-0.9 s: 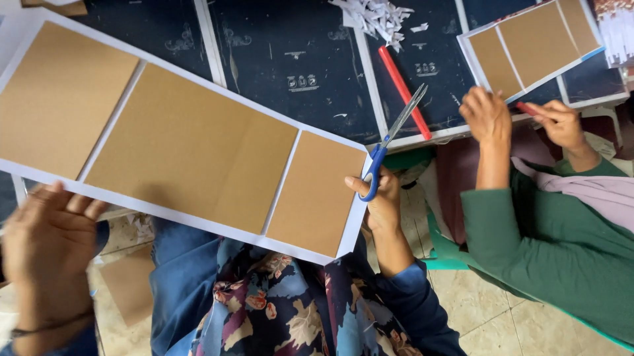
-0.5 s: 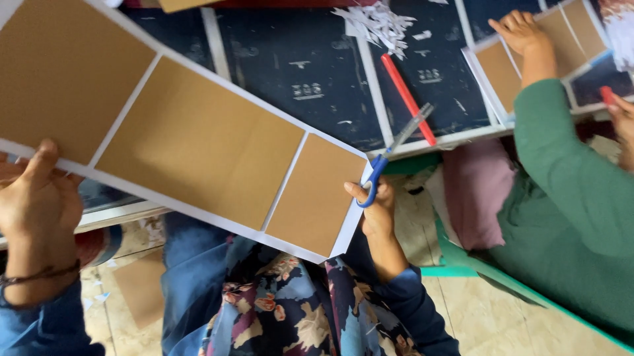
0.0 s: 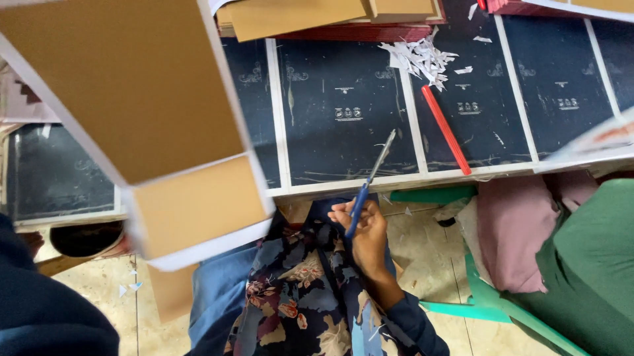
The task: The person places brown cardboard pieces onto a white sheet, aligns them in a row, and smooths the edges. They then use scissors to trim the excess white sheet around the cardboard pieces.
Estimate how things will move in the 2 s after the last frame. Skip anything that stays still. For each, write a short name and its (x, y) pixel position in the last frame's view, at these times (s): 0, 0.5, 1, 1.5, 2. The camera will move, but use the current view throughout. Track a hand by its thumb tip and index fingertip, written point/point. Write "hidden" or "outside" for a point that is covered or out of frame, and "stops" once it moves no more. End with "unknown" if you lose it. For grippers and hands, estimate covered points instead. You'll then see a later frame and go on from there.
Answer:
white sheet with brown cardboard panels: (242, 157) (249, 168) (255, 178) (244, 169) (235, 162)
blue-handled scissors: (367, 185) (444, 189) (448, 187) (426, 221) (397, 205)
right hand: (334, 211)/(347, 205) (415, 211)/(410, 201) (412, 204)/(421, 203) (412, 240)/(404, 239) (388, 229)/(377, 230)

